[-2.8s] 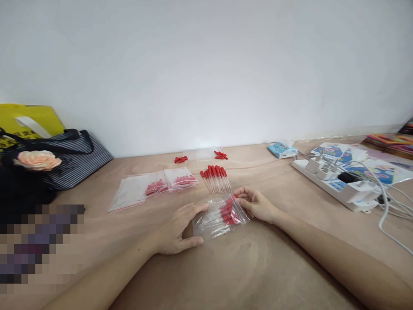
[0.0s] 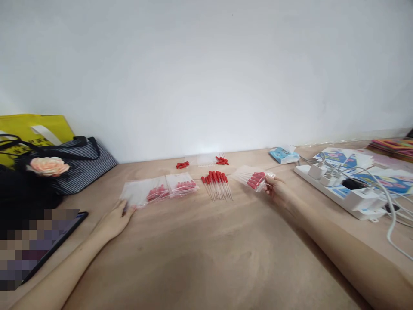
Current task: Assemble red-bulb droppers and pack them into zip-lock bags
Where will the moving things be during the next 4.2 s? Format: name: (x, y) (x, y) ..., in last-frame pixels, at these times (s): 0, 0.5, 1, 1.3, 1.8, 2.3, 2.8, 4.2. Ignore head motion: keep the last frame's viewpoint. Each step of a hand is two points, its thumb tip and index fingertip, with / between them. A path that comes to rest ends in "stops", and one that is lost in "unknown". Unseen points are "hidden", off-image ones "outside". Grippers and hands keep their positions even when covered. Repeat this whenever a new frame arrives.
empty clear zip-lock bag: (134, 194) (133, 196) (161, 234) (156, 233) (206, 225) (209, 225) stops
red-bulb dropper: hidden hidden hidden hidden (225, 183) (241, 190) (243, 201) (245, 202)
left hand: (133, 204)/(128, 202) (125, 204)/(124, 208) (164, 228)/(158, 235) (175, 257)/(188, 224) (238, 244)/(227, 209) unknown
right hand: (261, 175)/(261, 179) (261, 185)/(267, 178) (260, 187)/(263, 181) (242, 192)/(241, 191) (219, 175)/(220, 178) (244, 170)/(244, 176) (248, 182)/(249, 187) (249, 182)/(249, 187)

